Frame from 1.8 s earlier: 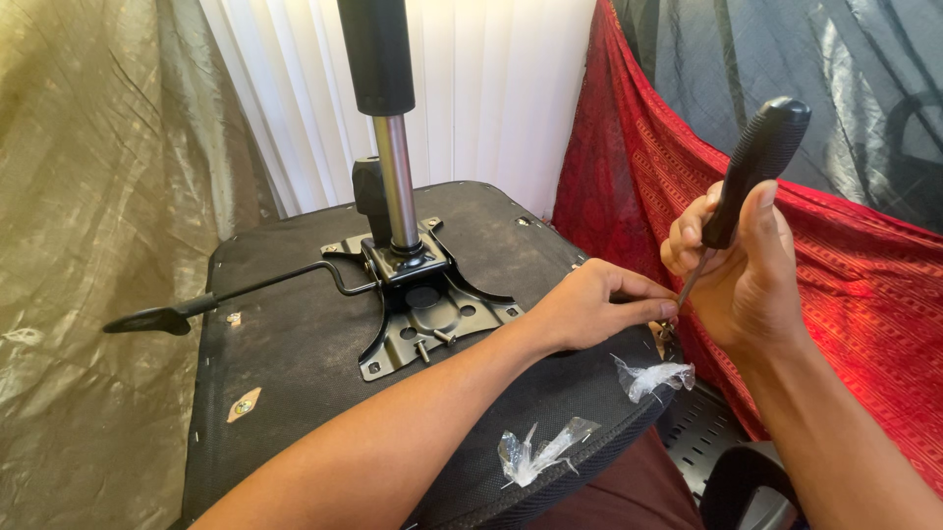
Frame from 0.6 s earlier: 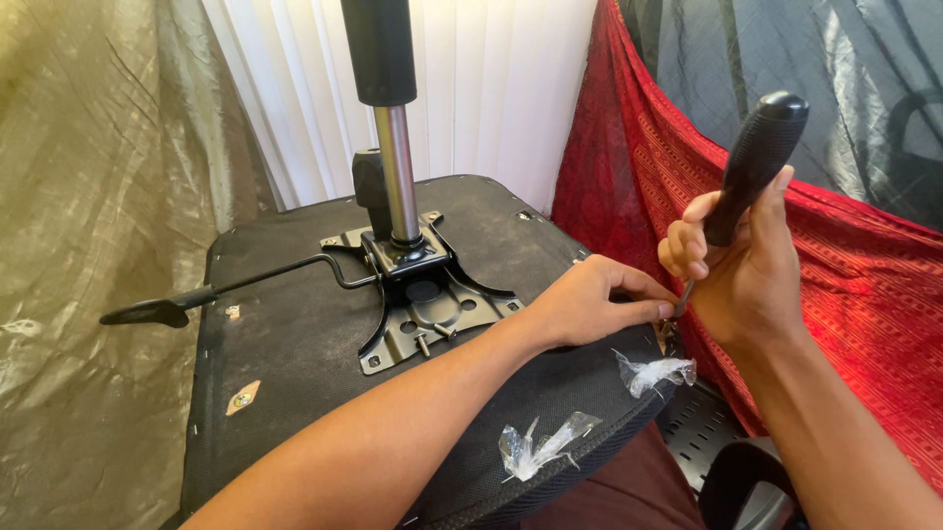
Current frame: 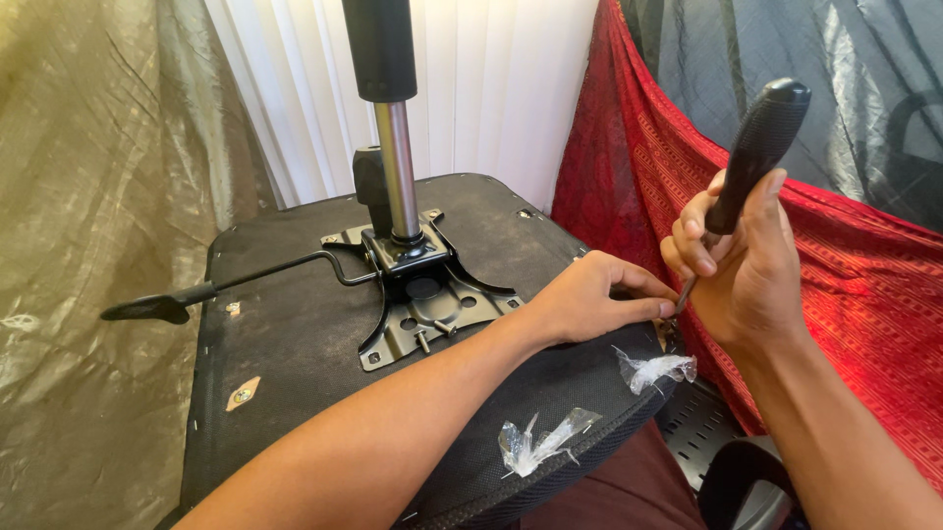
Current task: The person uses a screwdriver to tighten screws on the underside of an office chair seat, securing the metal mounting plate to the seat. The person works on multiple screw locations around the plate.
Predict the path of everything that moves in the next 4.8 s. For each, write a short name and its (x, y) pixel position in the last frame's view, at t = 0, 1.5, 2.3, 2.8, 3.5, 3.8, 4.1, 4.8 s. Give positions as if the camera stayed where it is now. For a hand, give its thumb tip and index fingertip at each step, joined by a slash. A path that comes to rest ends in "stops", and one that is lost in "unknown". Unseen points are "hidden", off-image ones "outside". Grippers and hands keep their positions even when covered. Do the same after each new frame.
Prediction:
left hand: (666, 312)/(672, 301) (671, 311)/(676, 300) (673, 312)/(673, 300) (683, 299)/(687, 286) (682, 298)/(689, 283) (687, 300)/(682, 287) (685, 291)/(696, 279) (679, 290)/(685, 277)
right hand: (789, 175)/(721, 201) (806, 174)/(722, 207) (808, 175)/(726, 192) (794, 167)/(707, 210) (789, 166)/(705, 196) (784, 174)/(718, 178) (791, 173)/(711, 202) (787, 171)/(714, 193)

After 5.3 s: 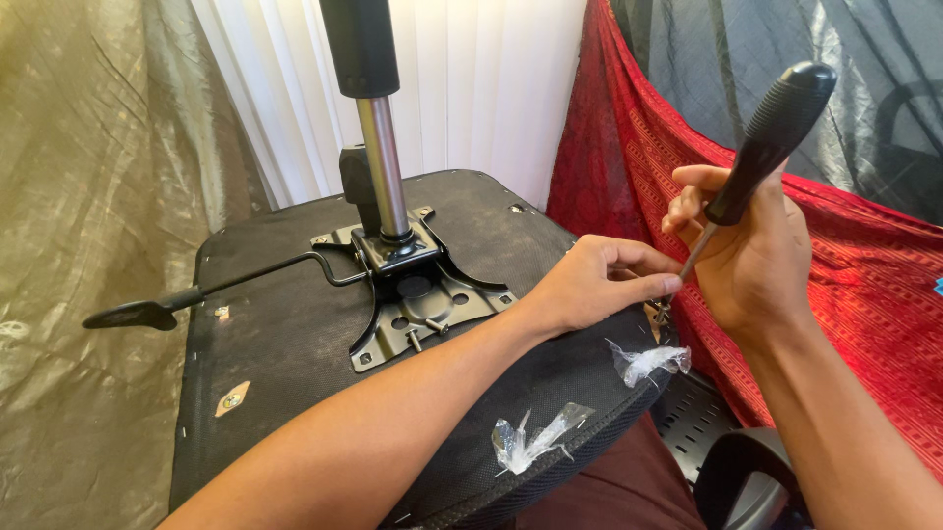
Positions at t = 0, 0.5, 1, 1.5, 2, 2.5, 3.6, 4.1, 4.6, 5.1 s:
black-handled screwdriver: (738, 188) (723, 184) (720, 185) (721, 187) (723, 186) (715, 184) (719, 185) (722, 181) (714, 182) (725, 182)
right hand: (781, 156)/(688, 177) (760, 163)/(706, 181) (769, 164)/(690, 184) (755, 170)/(690, 186) (743, 173)/(695, 187) (754, 166)/(701, 185) (768, 163)/(701, 188) (767, 161)/(703, 181) (747, 166)/(694, 189) (769, 162)/(714, 169)

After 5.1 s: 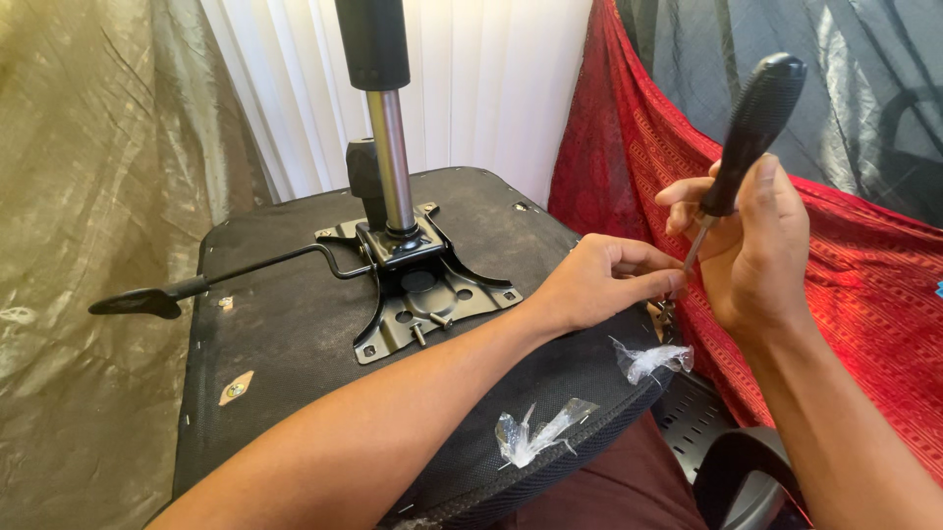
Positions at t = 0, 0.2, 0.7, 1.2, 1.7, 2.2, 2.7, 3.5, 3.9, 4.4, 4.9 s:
left hand: (674, 280)/(682, 274) (677, 288)/(680, 277) (669, 288)/(682, 273) (670, 289)/(682, 275) (677, 289)/(680, 276) (675, 280)/(681, 270) (670, 274)/(690, 262) (678, 282)/(675, 267) (670, 278)/(685, 270) (682, 285)/(672, 271) (665, 310)/(686, 295)
right hand: (774, 162)/(718, 168) (773, 159)/(709, 183) (771, 158)/(697, 183) (777, 157)/(708, 173) (779, 152)/(692, 172) (763, 161)/(707, 183) (765, 160)/(691, 192) (782, 161)/(700, 199) (787, 153)/(699, 181) (749, 164)/(697, 185) (780, 158)/(690, 185)

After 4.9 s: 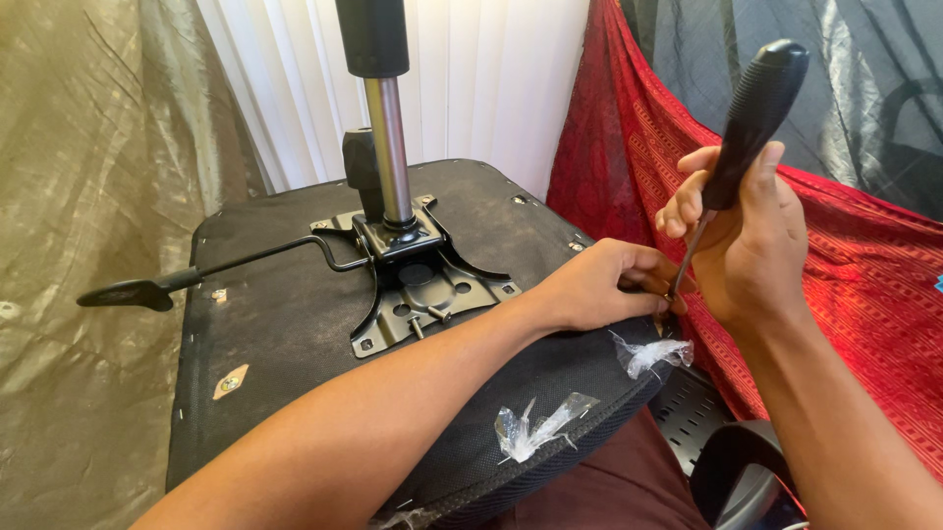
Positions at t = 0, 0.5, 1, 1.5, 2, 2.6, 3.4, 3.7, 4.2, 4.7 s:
black-handled screwdriver: (731, 171) (734, 168) (753, 158) (732, 178) (743, 168) (745, 167) (745, 171) (746, 172) (733, 179) (729, 169)
left hand: (665, 304)/(686, 289) (681, 314)/(678, 290) (677, 278)/(697, 269) (671, 274)/(690, 266) (680, 276)/(693, 262) (677, 274)/(691, 261) (678, 276)/(694, 264) (678, 279)/(694, 267) (677, 278)/(682, 268) (682, 281)/(695, 267)
right hand: (787, 149)/(693, 177) (749, 142)/(736, 163) (759, 143)/(756, 154) (764, 151)/(705, 153) (809, 137)/(732, 160) (821, 131)/(730, 152) (812, 143)/(737, 162) (815, 147)/(725, 179) (825, 146)/(746, 155) (795, 143)/(709, 175)

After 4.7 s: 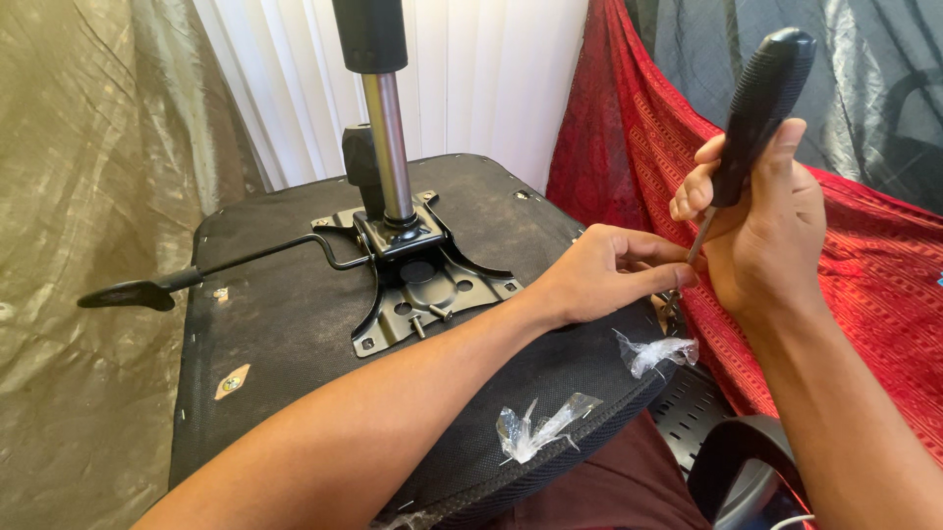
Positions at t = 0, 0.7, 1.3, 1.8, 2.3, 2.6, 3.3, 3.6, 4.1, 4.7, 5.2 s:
black-handled screwdriver: (734, 165) (730, 163) (719, 167) (723, 165) (720, 168) (722, 167) (732, 161) (726, 161) (736, 159) (716, 160) (575, 184)
silver screw: (672, 299) (672, 297) (671, 298) (670, 297) (670, 298) (670, 298) (672, 298) (671, 299) (677, 297) (652, 253) (593, 250)
left hand: (685, 277)/(697, 263) (687, 274)/(696, 262) (686, 276)/(688, 262) (683, 275)/(681, 262) (679, 276)/(678, 265) (680, 277)/(682, 262) (678, 268)/(682, 260) (681, 266)/(688, 256) (673, 299)/(695, 278) (656, 262)/(658, 245) (610, 242)/(609, 239)
right hand: (801, 138)/(713, 170) (784, 134)/(693, 157) (747, 144)/(720, 150) (748, 143)/(727, 145) (738, 150)/(731, 148) (767, 139)/(711, 157) (791, 132)/(708, 164) (781, 139)/(705, 155) (786, 138)/(701, 164) (709, 121)/(694, 145) (537, 189)/(561, 201)

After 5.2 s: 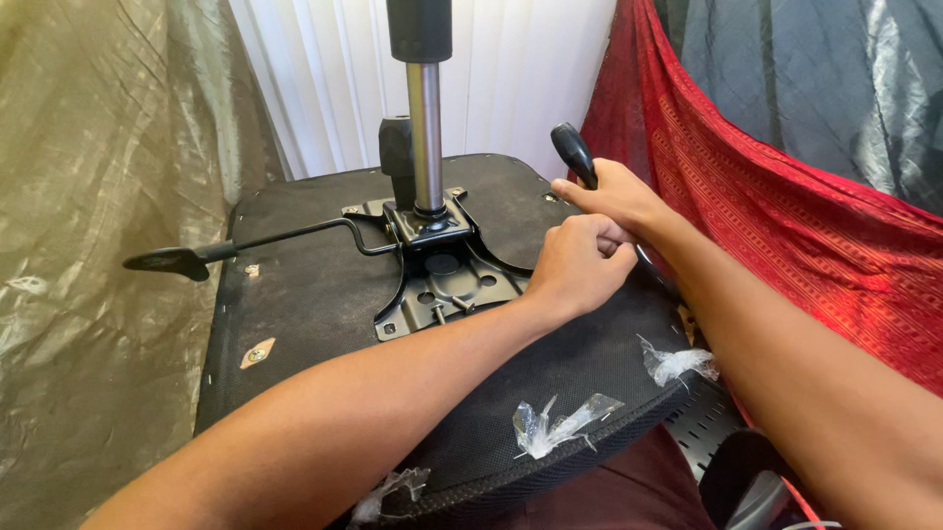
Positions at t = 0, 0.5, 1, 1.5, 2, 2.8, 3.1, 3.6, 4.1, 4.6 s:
black-handled screwdriver: (595, 184) (586, 204) (598, 208) (605, 208) (597, 213) (606, 238) (625, 259) (629, 221) (623, 200) (646, 213)
black office chair seat with mechanism: (442, 305) (447, 303) (459, 302) (458, 301) (453, 301) (420, 295) stops
silver screw: (612, 252) (544, 246) (470, 332) (376, 326) stops
left hand: (628, 245)/(627, 241) (544, 255)/(557, 196) (476, 316)/(496, 277) (324, 248)/(327, 238) (301, 297)/(244, 265) (282, 259)/(270, 224) (288, 247)/(289, 214) (298, 253)/(304, 218) (288, 249)/(271, 216) (288, 236)/(251, 248)
right hand: (556, 188)/(580, 202) (558, 221)/(580, 215) (567, 222)/(590, 220) (566, 223)/(593, 227) (562, 222)/(585, 225) (566, 247)/(581, 262) (575, 275)/(610, 297) (579, 246)/(623, 255) (573, 213)/(605, 225) (591, 223)/(630, 230)

